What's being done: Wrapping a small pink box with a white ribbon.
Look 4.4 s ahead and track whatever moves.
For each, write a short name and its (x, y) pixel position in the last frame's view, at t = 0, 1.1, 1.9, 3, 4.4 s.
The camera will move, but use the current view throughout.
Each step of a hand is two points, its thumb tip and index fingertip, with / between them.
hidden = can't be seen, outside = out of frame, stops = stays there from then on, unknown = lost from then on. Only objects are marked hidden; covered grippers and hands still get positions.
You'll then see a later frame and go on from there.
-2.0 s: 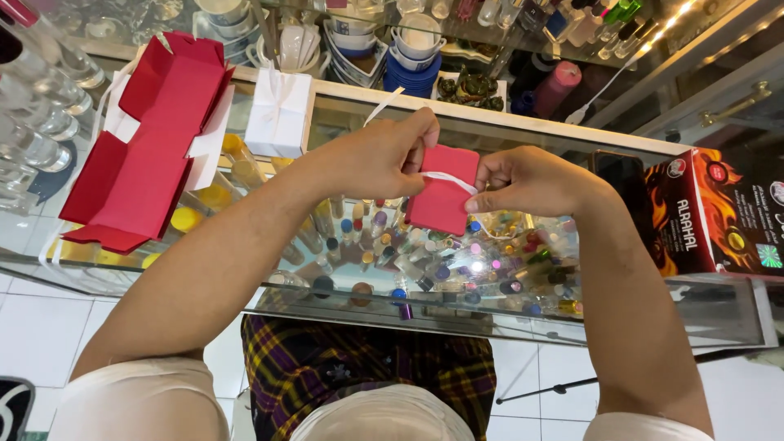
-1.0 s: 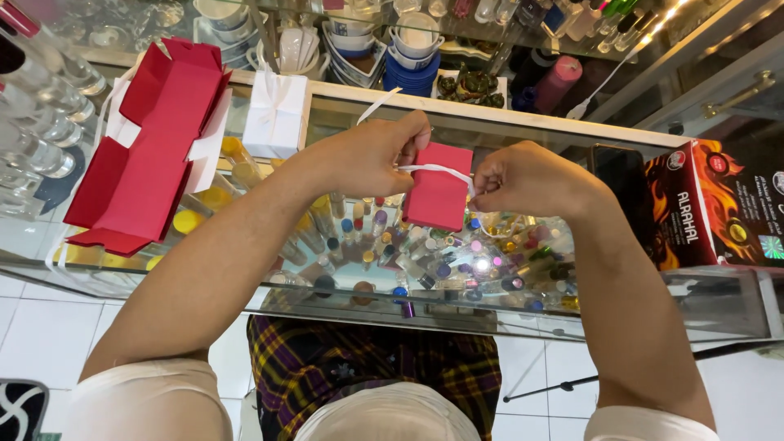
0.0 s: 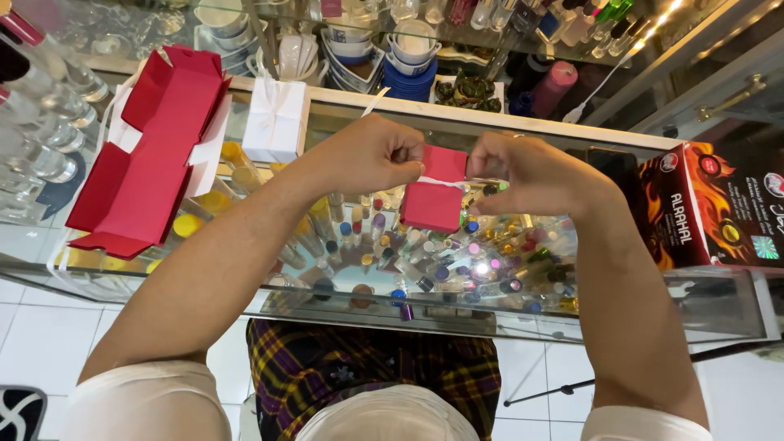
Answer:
white ribbon: (441, 183) (439, 183) (440, 185) (457, 181) (438, 175)
left hand: (412, 172)/(401, 178) (413, 174)/(403, 186) (418, 183)/(395, 190) (436, 222)/(425, 202) (425, 228)/(392, 207)
right hand: (480, 213)/(479, 179) (462, 186)/(473, 201) (468, 188)/(470, 201) (468, 170)/(481, 168) (459, 158)/(470, 157)

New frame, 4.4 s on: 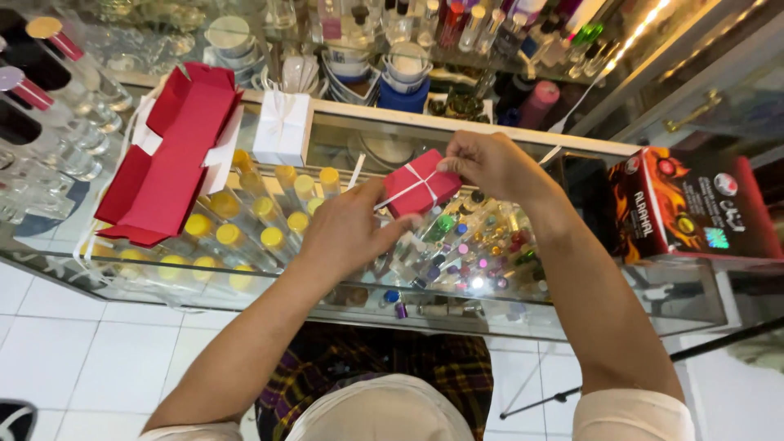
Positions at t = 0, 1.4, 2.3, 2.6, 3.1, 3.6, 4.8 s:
small pink box: (421, 184) (430, 156) (441, 140) (436, 139) (430, 150) stops
white ribbon: (423, 181) (433, 146) (441, 135) (437, 134) (429, 146) (425, 150) (426, 152)
left hand: (411, 226)/(382, 208) (398, 157)/(382, 160) (408, 153)/(391, 155) (410, 148)/(391, 151) (409, 147)/(387, 162) (407, 154)/(384, 155) (410, 182)/(393, 150)
right hand: (441, 168)/(451, 167) (460, 187)/(464, 150) (464, 152)/(469, 115) (458, 149)/(457, 107) (456, 152)/(448, 125) (448, 151)/(442, 131) (443, 190)/(443, 137)

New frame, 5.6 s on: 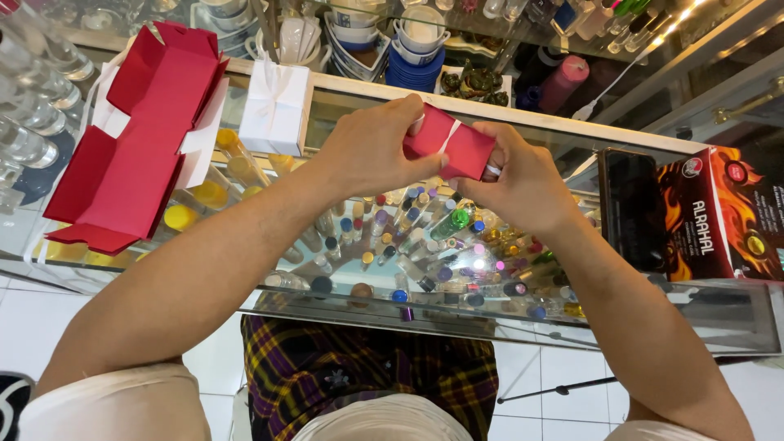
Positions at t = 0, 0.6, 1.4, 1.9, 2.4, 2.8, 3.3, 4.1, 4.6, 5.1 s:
small pink box: (450, 145) (435, 152) (441, 182) (449, 180) (445, 172) (448, 174) (446, 182) stops
white ribbon: (450, 137) (441, 138) (447, 175) (455, 170) (453, 167) (464, 164) (456, 172) stops
left hand: (439, 163)/(408, 137) (426, 146)/(404, 125) (435, 177)/(440, 160) (443, 176)/(449, 166) (443, 178)/(449, 151) (442, 171)/(449, 150) (442, 180)/(447, 171) stops
right hand: (455, 187)/(471, 127) (469, 206)/(461, 166) (456, 178)/(445, 184) (460, 158)/(460, 161) (442, 224)/(426, 221) (473, 153)/(474, 152) (470, 146)/(469, 147) (499, 121)/(505, 119) (493, 137)/(496, 140) (482, 160)/(487, 150)

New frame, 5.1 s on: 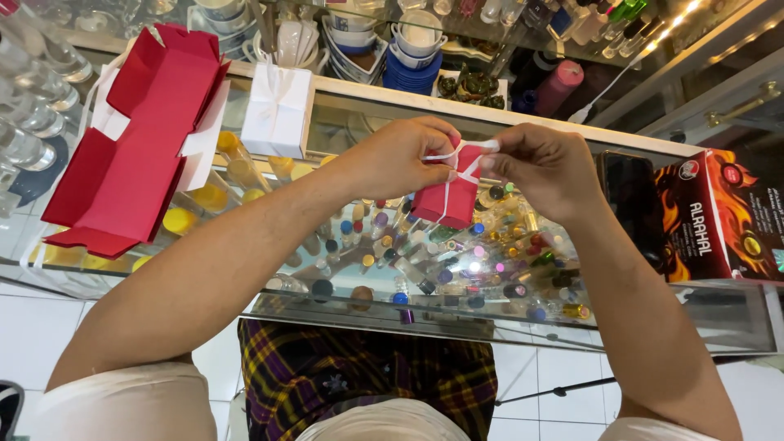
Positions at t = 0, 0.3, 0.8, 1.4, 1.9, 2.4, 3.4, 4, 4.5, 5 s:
left hand: (448, 180)/(451, 173) (448, 181)/(452, 172) (449, 178)/(450, 168) (449, 171)/(447, 166) (450, 173)/(445, 169) (449, 183)/(448, 174) (450, 183)/(451, 173) (457, 167)/(447, 169) (446, 158)/(449, 157) (448, 152)/(445, 155)
right hand: (486, 162)/(490, 152) (479, 171)/(484, 163) (483, 173)/(485, 168) (466, 192)/(462, 185) (475, 164)/(476, 153) (474, 154)/(480, 141) (538, 96)/(534, 100) (524, 115)/(529, 100) (519, 104)/(547, 102) (471, 167)/(479, 152)

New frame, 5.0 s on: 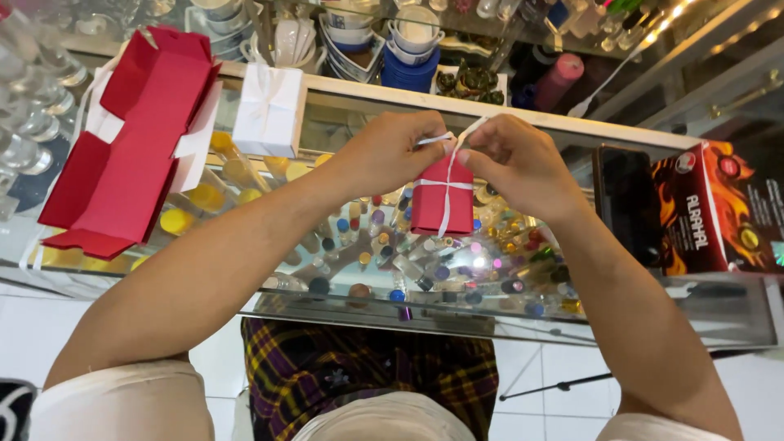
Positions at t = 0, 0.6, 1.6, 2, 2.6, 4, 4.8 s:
white ribbon: (447, 181) (453, 179) (449, 180) (445, 177) (455, 175) stops
left hand: (440, 150)/(437, 153) (447, 158)/(442, 151) (448, 153)/(454, 149) (446, 152)/(448, 144) (430, 143)/(425, 130) (453, 135)/(464, 121) (432, 159)/(430, 165)
right hand: (465, 165)/(472, 149) (482, 145)/(469, 109) (451, 177)/(456, 167) (442, 173)/(447, 165) (452, 162)/(455, 157) (460, 156)/(457, 150) (450, 156)/(457, 155)

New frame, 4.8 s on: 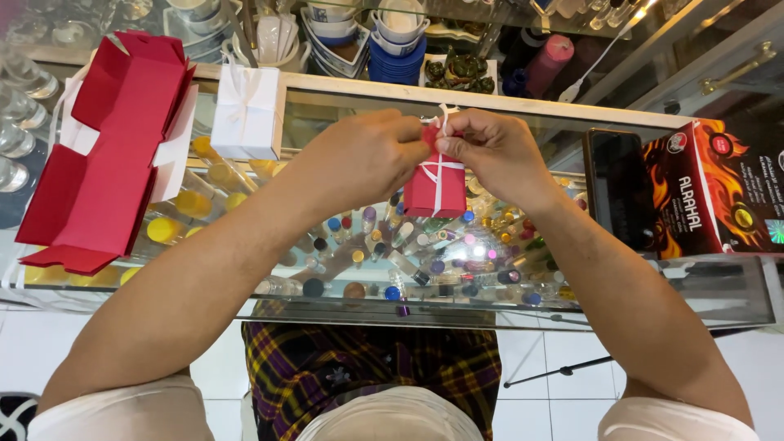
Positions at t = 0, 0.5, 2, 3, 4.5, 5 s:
small pink box: (435, 174) (436, 174) hidden (432, 166) (436, 182) (436, 153)
white ribbon: (440, 165) (440, 162) (440, 118) (440, 155) (436, 168) (433, 141)
left hand: (413, 151)/(412, 157) (423, 155)/(417, 160) (467, 217)/(455, 207) (427, 130)/(432, 125) (418, 162)/(410, 152) (407, 148)/(410, 141)
right hand: (434, 147)/(441, 145) (437, 142)/(441, 142) (440, 142)/(440, 139) (446, 142)/(451, 136) (434, 145)/(436, 145) (453, 127)/(459, 126)

